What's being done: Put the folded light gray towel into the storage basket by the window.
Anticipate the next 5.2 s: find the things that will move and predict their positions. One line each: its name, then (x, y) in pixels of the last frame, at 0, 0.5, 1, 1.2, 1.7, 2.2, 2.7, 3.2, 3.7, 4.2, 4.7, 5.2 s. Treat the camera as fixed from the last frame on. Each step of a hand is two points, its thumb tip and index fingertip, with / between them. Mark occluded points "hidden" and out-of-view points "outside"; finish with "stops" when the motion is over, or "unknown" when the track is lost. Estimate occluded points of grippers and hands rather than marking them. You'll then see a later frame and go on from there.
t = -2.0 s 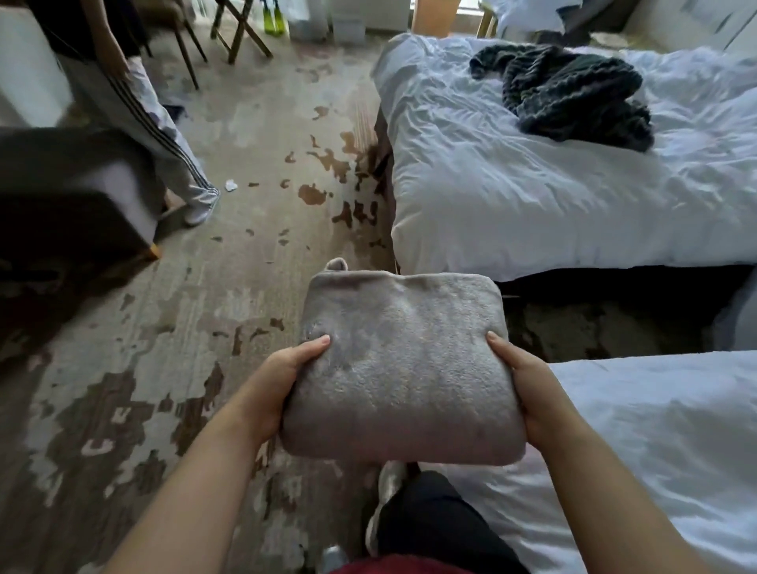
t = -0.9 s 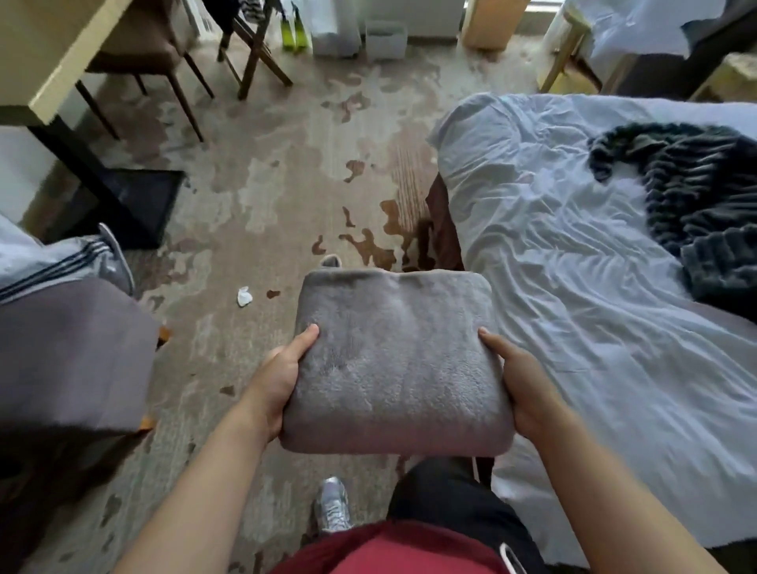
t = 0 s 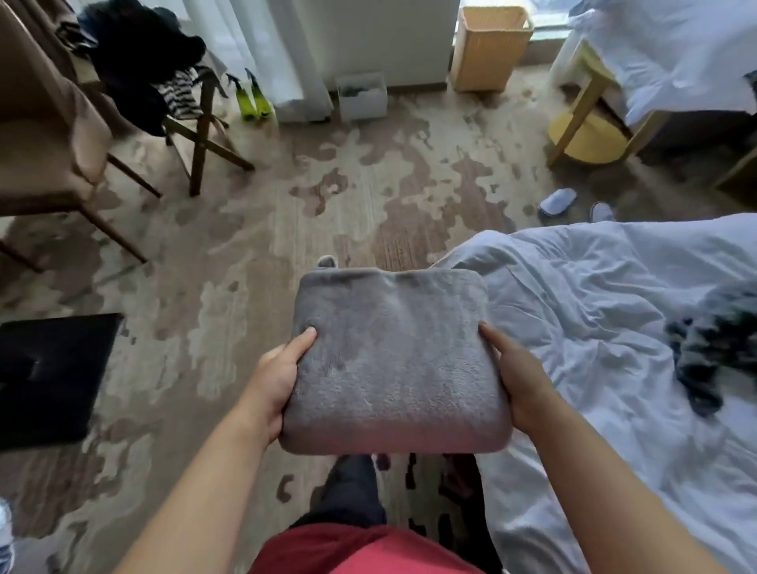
folded light gray towel: (396, 361) (454, 140) (467, 15) outside outside outside outside outside (485, 59) (481, 73) (482, 62) (480, 76)
left hand: (317, 331)/(331, 345) (409, 114)/(417, 129) (429, 1)/(436, 14) outside outside outside outside outside (470, 49)/(467, 63) (465, 67)/(462, 78) (481, 58)/(479, 57) (476, 72)/(472, 70)
right hand: (473, 323)/(453, 336) (510, 130)/(498, 149) (506, 4)/(499, 29) outside/(508, 9) outside outside outside outside (495, 50)/(496, 58) (492, 63)/(491, 69) (485, 60)/(486, 57) (481, 73)/(480, 69)

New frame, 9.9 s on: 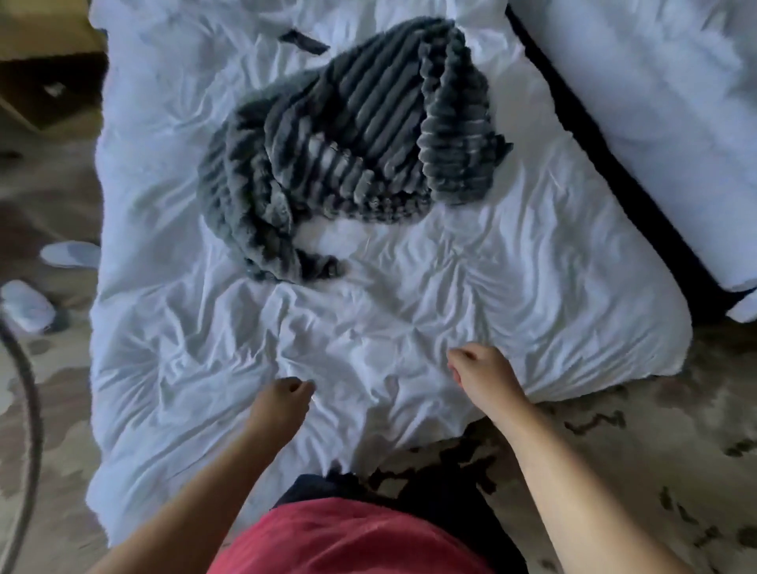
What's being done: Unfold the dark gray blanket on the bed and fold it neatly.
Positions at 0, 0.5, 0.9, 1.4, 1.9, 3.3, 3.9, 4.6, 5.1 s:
dark gray ribbed blanket: (352, 144) (352, 144) (369, 144) (389, 113) (446, 160) (415, 159) (453, 163) (420, 139) (432, 188)
left hand: (309, 384)/(302, 407) (333, 268)/(329, 280) (327, 238)/(329, 221) (269, 58)/(274, 79) (307, 149)/(299, 157) outside outside outside outside
right hand: (451, 351)/(458, 373) (458, 268)/(462, 276) (385, 216)/(388, 224) outside (502, 235)/(497, 241) outside (579, 67)/(559, 45) outside (535, 123)/(535, 103)

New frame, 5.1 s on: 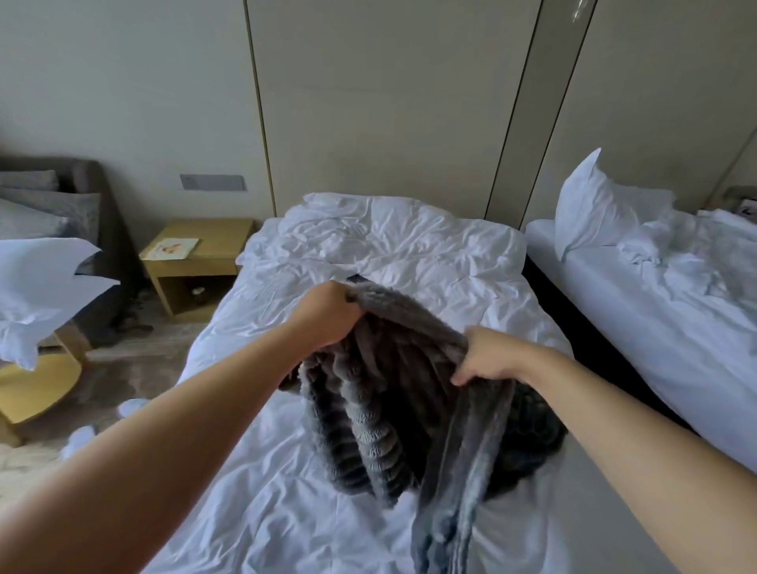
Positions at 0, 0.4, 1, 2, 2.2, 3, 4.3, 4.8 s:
dark gray ribbed blanket: (420, 408) (419, 403) (427, 406) (443, 519) (432, 474) outside (397, 331) (432, 442)
left hand: (360, 302)/(362, 314) (364, 351)/(361, 320) (345, 380)/(372, 381) unknown
right hand: (449, 385)/(449, 371) (548, 371)/(537, 368) (503, 436)/(507, 436) outside (454, 456)/(455, 460) outside (577, 334)/(559, 311) outside

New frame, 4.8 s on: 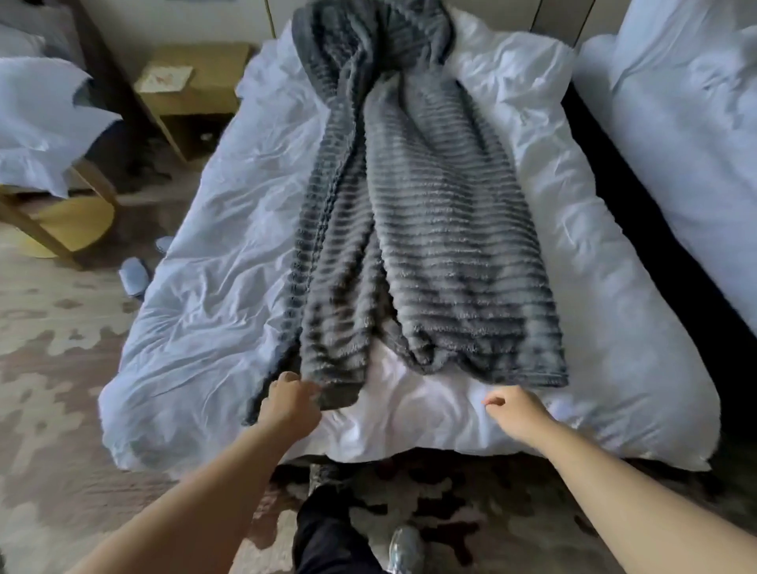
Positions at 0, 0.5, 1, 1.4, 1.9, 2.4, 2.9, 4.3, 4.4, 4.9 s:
dark gray ribbed blanket: (416, 219) (414, 235) (382, 210) (355, 196) (346, 210) (338, 152) outside (336, 10) (335, 14) (336, 23)
left hand: (309, 402)/(322, 391) (309, 386)/(314, 400) (268, 336)/(270, 339) (266, 284)/(278, 296) (258, 297)/(260, 291) (279, 230)/(283, 236) outside (323, 97)/(326, 70) (313, 95)/(324, 79) (309, 95)/(302, 91)
right hand: (495, 407)/(494, 415) (474, 368)/(475, 376) (488, 266)/(483, 253) (428, 369)/(429, 373) (359, 350)/(361, 324) (407, 278)/(413, 285) outside (338, 63)/(316, 56) (327, 86)/(300, 76) (343, 107)/(306, 59)

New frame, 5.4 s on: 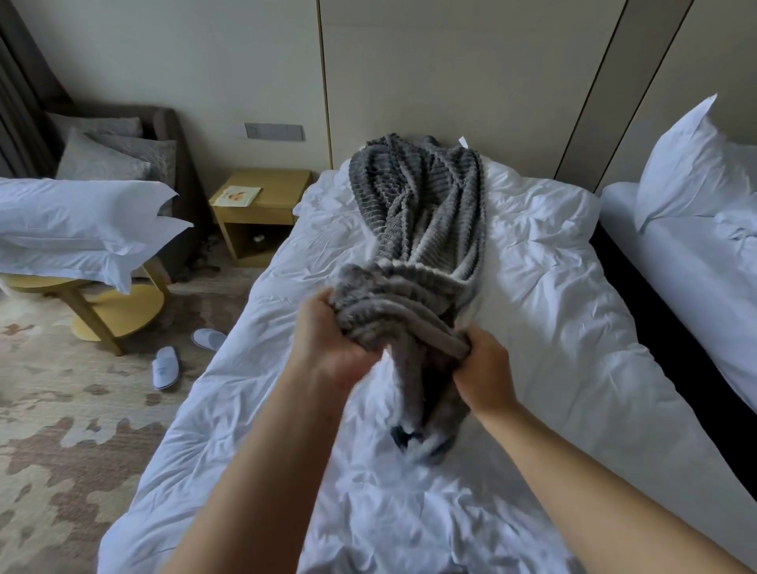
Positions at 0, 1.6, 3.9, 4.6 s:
dark gray ribbed blanket: (416, 272) (405, 357) hidden hidden
left hand: (359, 284)/(388, 280) (274, 469)/(270, 483) unknown
right hand: (464, 354)/(457, 352) (575, 483)/(567, 463) unknown

